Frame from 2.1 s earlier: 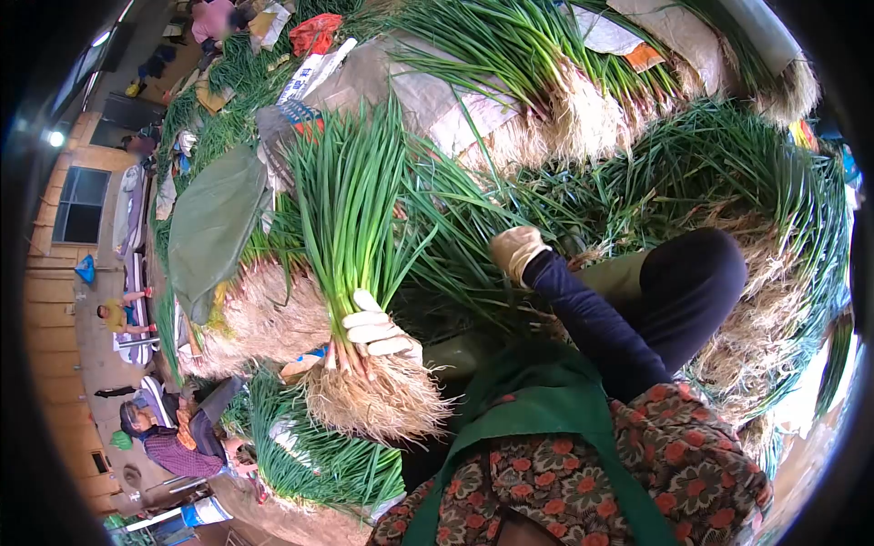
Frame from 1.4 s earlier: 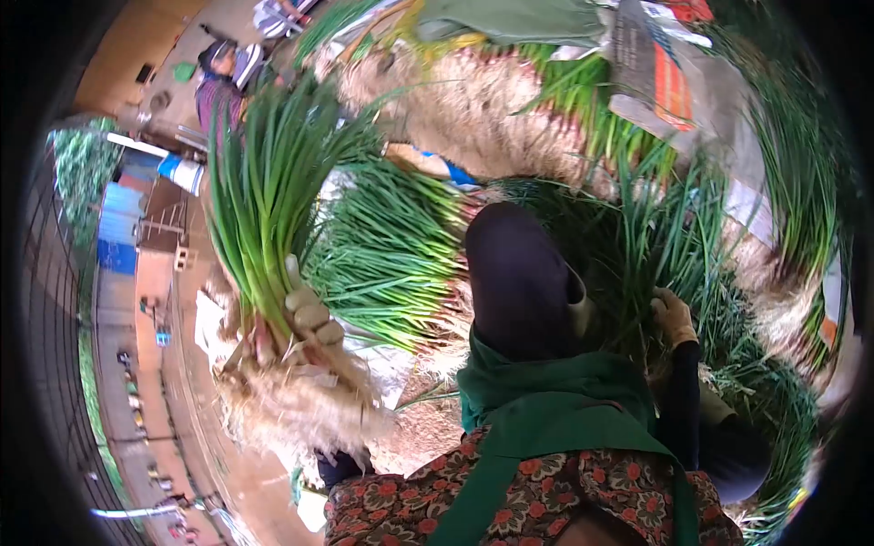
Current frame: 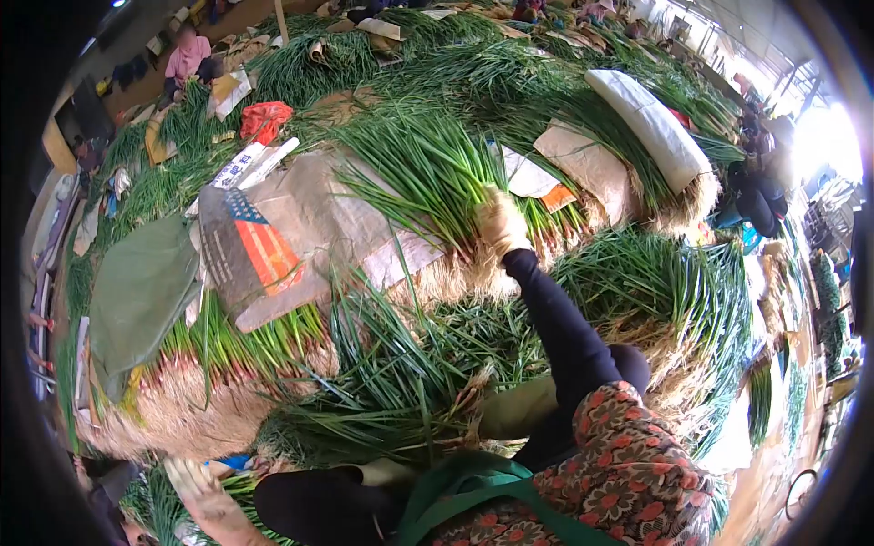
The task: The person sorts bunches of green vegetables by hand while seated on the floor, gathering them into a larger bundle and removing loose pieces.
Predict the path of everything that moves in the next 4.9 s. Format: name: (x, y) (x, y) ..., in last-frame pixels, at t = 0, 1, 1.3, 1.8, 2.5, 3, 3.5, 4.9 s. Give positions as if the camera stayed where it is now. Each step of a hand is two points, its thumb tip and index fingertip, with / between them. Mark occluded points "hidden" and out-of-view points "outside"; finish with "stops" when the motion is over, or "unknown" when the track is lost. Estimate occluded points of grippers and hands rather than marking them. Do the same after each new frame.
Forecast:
bunch of green onions: hidden (351, 315) (337, 329) (344, 338) (359, 334) (333, 336) (329, 342) (340, 340)
left hand: (210, 482)/(185, 459) (366, 340)/(382, 341) (354, 355)/(361, 356) (368, 362)/(378, 367) (379, 367)/(394, 368) (352, 356)/(364, 352) (349, 358)/(351, 353) (365, 357)/(370, 359)
right hand: (479, 205)/(488, 185) (388, 328)/(384, 327) (406, 289)/(413, 286) (378, 343)/(385, 338) (371, 330)/(361, 338) (387, 369)/(396, 361) (392, 379)/(385, 375) (397, 368)/(396, 365)

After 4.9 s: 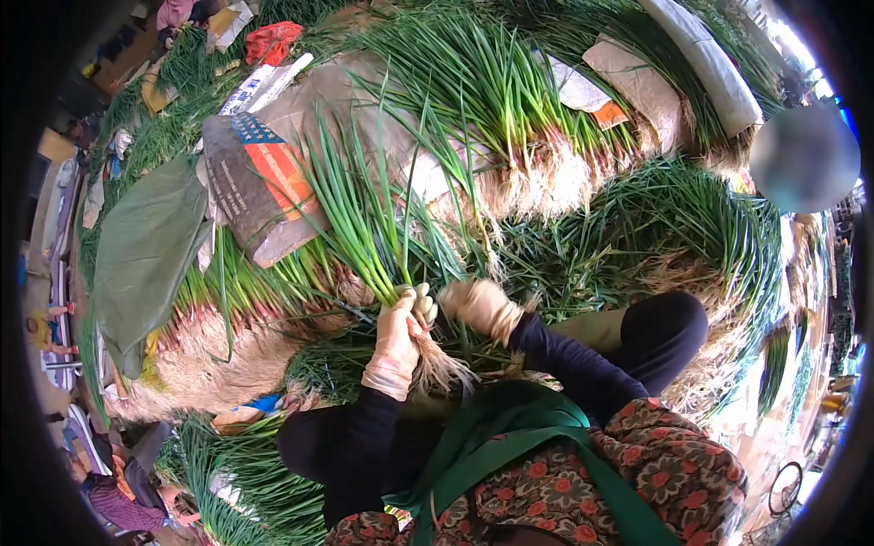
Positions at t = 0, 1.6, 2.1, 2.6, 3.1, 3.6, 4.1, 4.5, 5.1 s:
bunch of green onions: (378, 270) (390, 258) (375, 250) (397, 265) (359, 242) (374, 252) (386, 262) (370, 256) (400, 268)
left hand: (409, 289)/(414, 290) (426, 286)/(425, 285) (414, 279)/(420, 273) (426, 294)/(440, 288) (389, 274)/(404, 267) (405, 280)/(416, 270) (415, 284)/(426, 274) (406, 287)/(416, 271) (428, 295)/(439, 291)
right hand: (444, 297)/(442, 294) (459, 280)/(462, 272) (471, 240)/(467, 227) (432, 257)/(416, 265) (522, 155)/(535, 139) (575, 183)/(558, 175) (729, 273)/(738, 258) (452, 216)/(446, 222) (444, 254)/(430, 264)

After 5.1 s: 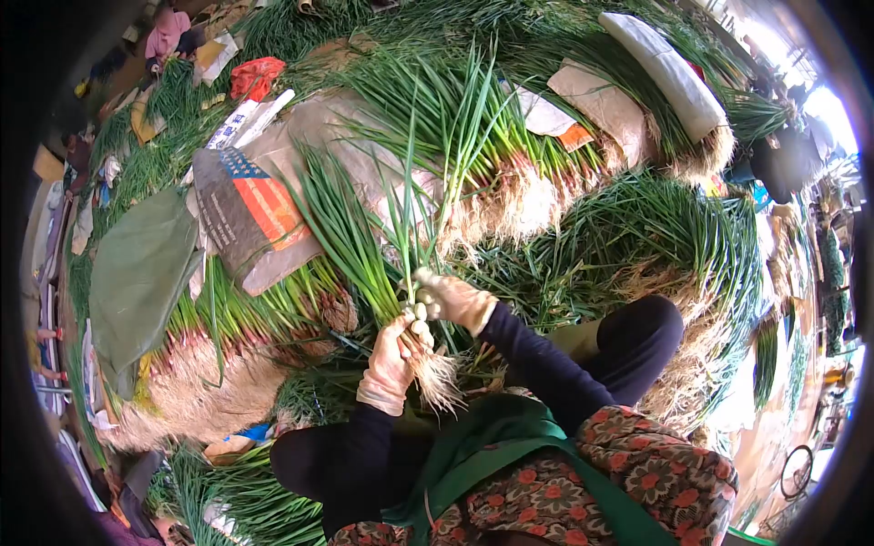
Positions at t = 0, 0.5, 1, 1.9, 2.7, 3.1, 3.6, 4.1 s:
bunch of green onions: (380, 289) (357, 274) (353, 270) (354, 274) (374, 290) (379, 287) (337, 261) (344, 263)
left hand: (406, 313)/(416, 309) (382, 299)/(398, 289) (381, 295)/(393, 281) (391, 296)/(402, 279) (410, 313)/(415, 313) (406, 311)/(423, 312) (362, 286)/(385, 274) (380, 290)/(390, 283)
right hand: (420, 277)/(408, 287) (443, 202)/(447, 194) (426, 290)/(429, 291) (480, 228)/(469, 230) (414, 284)/(412, 285) (412, 292)/(405, 294) (490, 184)/(488, 177) (473, 206)/(463, 191)

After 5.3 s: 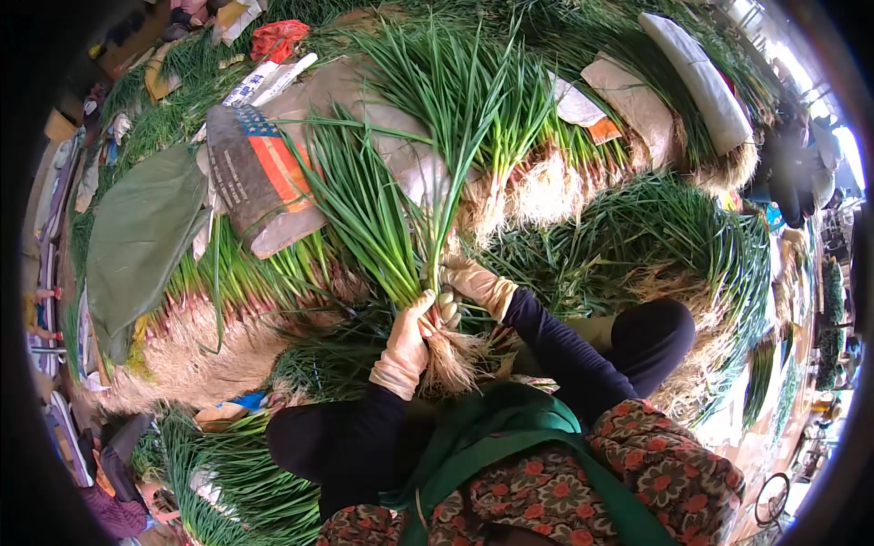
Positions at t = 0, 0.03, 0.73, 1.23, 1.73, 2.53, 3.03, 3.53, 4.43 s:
bunch of green onions: (396, 273) (397, 273) (372, 253) (380, 253) (419, 249) (378, 257) (357, 254) (377, 257) (391, 263)
left hand: (427, 292)/(439, 297) (427, 292)/(439, 296) (398, 268)/(412, 272) (416, 276)/(431, 275) (442, 284)/(463, 280) (402, 280)/(415, 289) (391, 274)/(401, 268) (398, 284)/(415, 281) (415, 283)/(430, 281)
right hand: (436, 264)/(428, 262) (443, 252)/(436, 252) (643, 236)/(637, 226) (442, 284)/(435, 279) (729, 298)/(734, 296) (462, 229)/(459, 226) (414, 217)/(424, 213) (417, 287)/(413, 287) (441, 271)/(431, 263)

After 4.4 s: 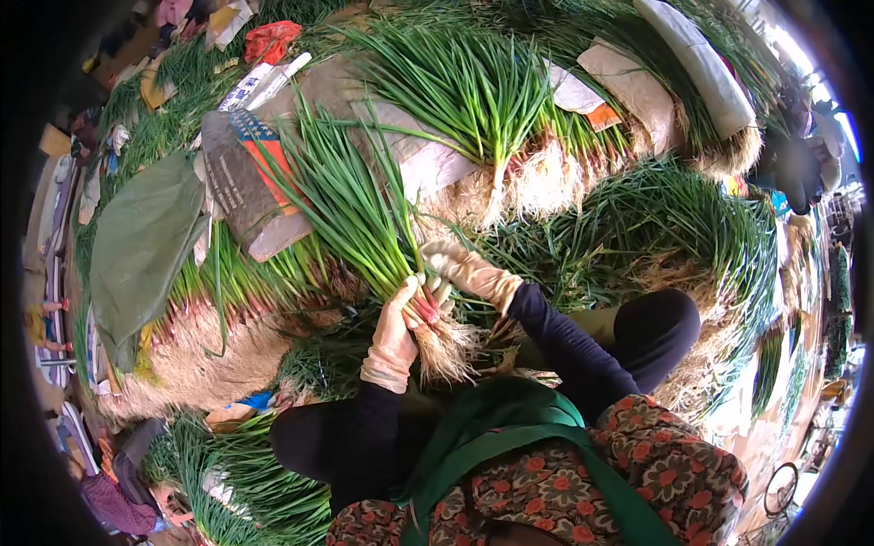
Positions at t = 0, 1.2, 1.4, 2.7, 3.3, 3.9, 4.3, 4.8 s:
bunch of green onions: (384, 262) (389, 245) (388, 246) (394, 248) (396, 252) (393, 255) (390, 252) (370, 240)
left hand: (409, 281)/(424, 278) (413, 273)/(428, 263) (413, 277)/(431, 271) (414, 275)/(436, 270) (411, 283)/(431, 280) (409, 285)/(423, 294) (397, 280)/(422, 282) (383, 269)/(413, 250)
right hand: (436, 267)/(426, 259) (445, 304)/(440, 289) (434, 239)/(425, 248) (461, 251)/(459, 237) (454, 233)/(440, 242) (449, 218)/(447, 226) (421, 245)/(413, 254) (483, 173)/(487, 168)

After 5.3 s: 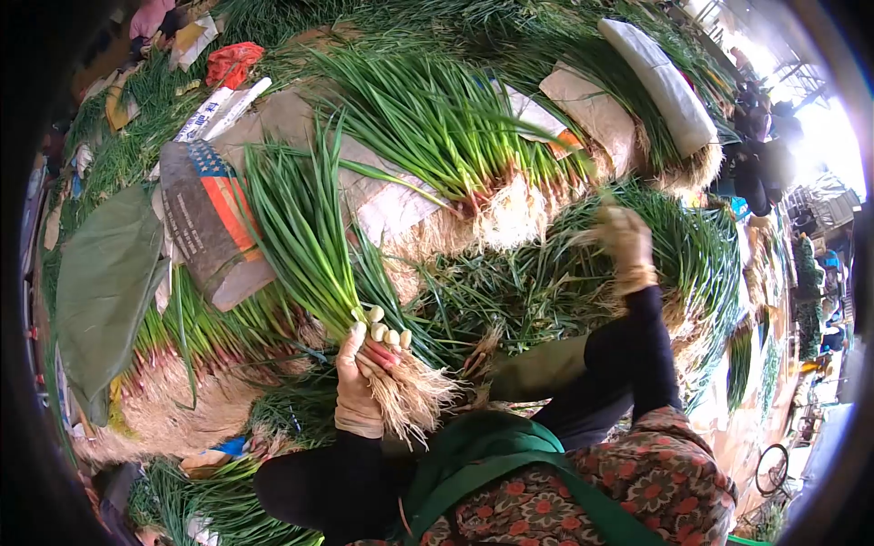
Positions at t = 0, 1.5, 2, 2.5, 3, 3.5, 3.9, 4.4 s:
bunch of green onions: (330, 289) (355, 304) (321, 295) (348, 296) (351, 299) stops
left hand: (353, 324)/(379, 310) (394, 333)/(414, 322) (348, 327)/(372, 310) (376, 321)/(397, 312) (377, 325)/(403, 313) (379, 326)/(403, 321) (371, 326)/(402, 321) (363, 333)/(395, 323)
right hand: (615, 206)/(605, 205) (419, 277)/(407, 291) (439, 249)/(437, 233) (439, 298)/(430, 281) (424, 326)/(418, 315) (392, 276)/(390, 286) (406, 266)/(401, 264) (387, 298)/(387, 295)

